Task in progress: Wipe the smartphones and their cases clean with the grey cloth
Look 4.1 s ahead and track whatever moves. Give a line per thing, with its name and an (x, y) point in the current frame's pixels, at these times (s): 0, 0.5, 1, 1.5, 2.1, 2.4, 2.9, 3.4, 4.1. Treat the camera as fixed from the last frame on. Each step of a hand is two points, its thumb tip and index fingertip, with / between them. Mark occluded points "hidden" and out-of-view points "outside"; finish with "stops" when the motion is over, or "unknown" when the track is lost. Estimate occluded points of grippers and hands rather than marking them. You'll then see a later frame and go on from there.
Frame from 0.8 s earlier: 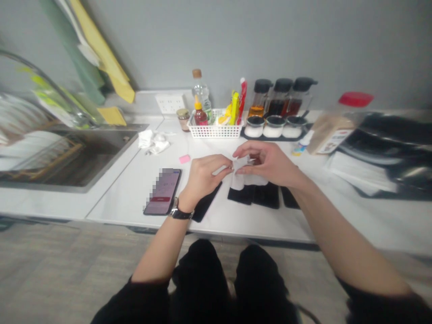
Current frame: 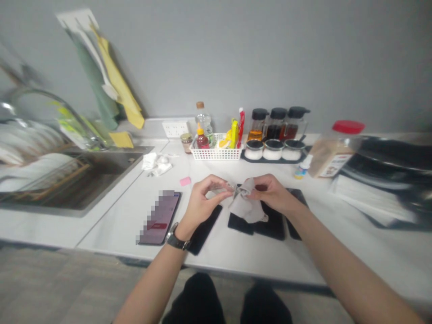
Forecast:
grey cloth: (247, 202) (244, 208) (251, 207) (247, 200) (251, 199) (259, 191) (250, 197) (252, 218) (257, 233)
clear phone case: (229, 189) (233, 200) (236, 197) (234, 194) (233, 189) (232, 180) (233, 188) (233, 204) (239, 227)
left hand: (233, 194)/(226, 190) (237, 202)/(234, 202) (234, 199)/(228, 195) (231, 198)/(229, 193) (229, 194)/(225, 193) (222, 185)/(214, 178) (220, 189)/(224, 190) (220, 205)/(227, 209) (237, 222)/(237, 230)
right hand: (244, 196)/(243, 196) (243, 207)/(242, 202) (249, 208)/(244, 200) (241, 199)/(244, 196) (239, 196)/(233, 184) (249, 184)/(250, 173) (243, 191)/(245, 188) (237, 214)/(242, 210) (238, 224)/(237, 213)

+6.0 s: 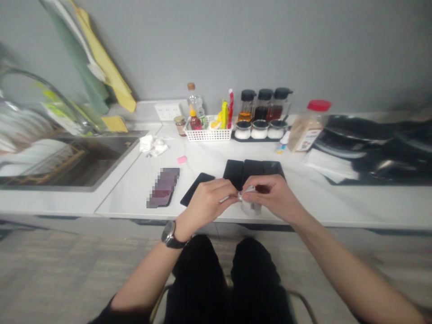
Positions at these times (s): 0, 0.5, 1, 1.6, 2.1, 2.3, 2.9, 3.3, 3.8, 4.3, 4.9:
grey cloth: (251, 203) (248, 199) (236, 191) (245, 185) (263, 163) (259, 169) (238, 179) (232, 175) (231, 174) (233, 179) (228, 175)
clear phone case: (238, 195) (235, 188) (231, 185) (232, 180) (238, 175) (224, 169) (238, 172) (232, 172) (230, 171) (230, 173) (225, 181)
left hand: (240, 196)/(234, 199) (239, 194)/(233, 193) (227, 190)/(229, 191) (228, 182)/(224, 182) (223, 176)/(216, 180) (222, 177)/(212, 183) (233, 184)/(223, 187) (230, 179)/(221, 181) (228, 179)/(222, 183) (224, 180)/(219, 184) (219, 182)/(216, 188)
right hand: (239, 196)/(243, 197) (238, 185)/(238, 186) (232, 181)/(233, 189) (231, 186)/(233, 172) (268, 156)/(266, 156) (258, 165)/(261, 166) (231, 174)/(233, 175) (228, 177)/(230, 177) (228, 171)/(231, 176) (223, 174)/(226, 177) (222, 175)/(225, 177)

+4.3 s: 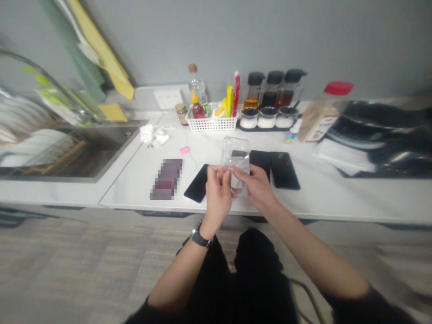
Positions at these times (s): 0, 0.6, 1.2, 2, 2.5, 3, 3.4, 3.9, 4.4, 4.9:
grey cloth: (239, 171) (234, 167) (240, 177) (282, 179) (293, 173) (301, 168) stops
clear phone case: (236, 165) (231, 173) (236, 178) (236, 171) (210, 178) (184, 195) (185, 186) (202, 182) (201, 181) (206, 185)
pink paper note: (185, 149) (185, 149) (185, 149) (185, 149) (185, 149) (186, 152) (194, 147) (208, 182) (205, 186) (211, 188)
left hand: (230, 172)/(224, 176) (224, 174)/(221, 180) (231, 183)/(223, 187) (227, 167)/(246, 169) (201, 174)/(221, 172) (171, 189)/(191, 180) (171, 181)/(187, 172) (191, 176)/(203, 170) (209, 188)/(203, 172) (207, 185)/(208, 173)
right hand: (229, 166)/(232, 169) (228, 166)/(231, 169) (233, 165)/(235, 168) (286, 179)/(277, 171) (265, 154)/(258, 152) (183, 155)/(184, 153) (189, 142)/(194, 148) (201, 173)/(198, 178) (211, 181)/(202, 182) (212, 195)/(207, 188)

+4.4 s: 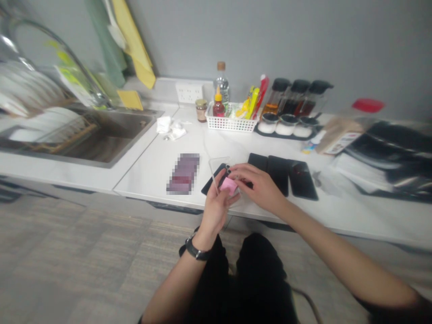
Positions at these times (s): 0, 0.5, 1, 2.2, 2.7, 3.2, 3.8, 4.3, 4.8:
clear phone case: (224, 180) (229, 184) (229, 183) (192, 193) (195, 187) (225, 187) (240, 197) (231, 197) (231, 196)
pink paper note: (229, 185) (234, 188) (232, 184) (191, 193) (194, 187) (223, 187) hidden hidden hidden
lilac smartphone with black screen: (215, 179) (215, 179) (215, 179) (220, 184) (238, 161) (279, 162) (240, 196) (231, 196) (231, 195)
left hand: (234, 188)/(226, 170) (232, 184)/(231, 173) (235, 186)/(232, 174) (192, 194)/(191, 180) (191, 183)/(196, 177) (225, 189)/(224, 177) (222, 182)/(233, 187) (219, 184)/(226, 188) (228, 187)/(233, 183)
right hand: (236, 181)/(227, 181) (234, 195)/(230, 188) (237, 183)/(235, 185) (227, 192)/(215, 185) (237, 174)/(225, 153) (272, 161)/(277, 146) (236, 211)/(221, 200) (229, 235)/(215, 194) (232, 170)/(228, 174)

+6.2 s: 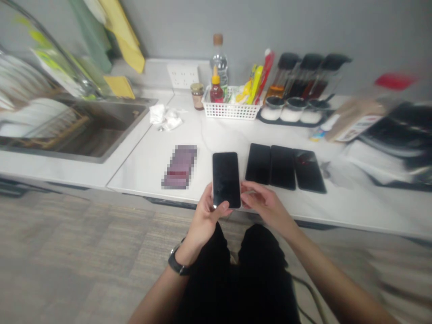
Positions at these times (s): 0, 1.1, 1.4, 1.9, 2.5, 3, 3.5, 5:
grey cloth: (330, 171) (316, 161) (240, 167) (222, 183) (239, 161) (234, 185) (253, 184) (272, 222)
clear phone case: (226, 180) (251, 174) (245, 176) (229, 167) (239, 175) (232, 167) (238, 167) (227, 142)
lilac smartphone with black screen: (226, 180) (250, 173) (245, 175) (229, 166) (238, 175) (232, 166) (237, 166) (227, 141)
left hand: (231, 202)/(224, 182) (236, 161)/(257, 164) (233, 166)/(248, 164) (219, 164)/(240, 163) (226, 167)/(243, 163) (224, 164)/(244, 162) (230, 158)/(247, 159) (274, 214)/(270, 220)
right hand: (241, 194)/(237, 186) (322, 166)/(320, 168) (251, 180)/(237, 171) (219, 237)/(225, 179) (221, 212)/(237, 169) (225, 221)/(232, 184) (253, 198)/(246, 189) (274, 216)/(264, 207)

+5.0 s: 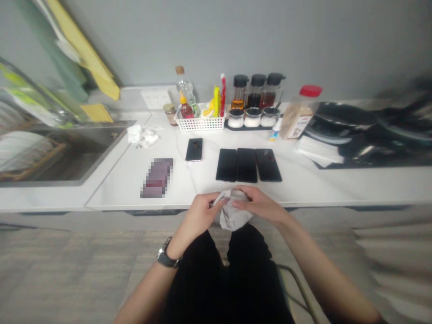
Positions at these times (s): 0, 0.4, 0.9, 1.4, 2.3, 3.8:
grey cloth: (233, 210) (229, 201) (235, 209) (218, 220) (214, 220) (218, 221)
small white and blue spray bottle: (276, 130) (276, 130) (276, 130) (276, 130) (276, 130) (263, 224)
left hand: (231, 202)/(232, 209) (213, 197)/(215, 199) (226, 204)/(230, 203) (205, 195)/(233, 193) (213, 204)/(217, 198) (212, 208)/(220, 201)
right hand: (228, 203)/(226, 199) (237, 190)/(238, 195) (233, 185)/(240, 190) (219, 230)/(213, 227) (250, 177)/(249, 178) (258, 209)/(247, 196)

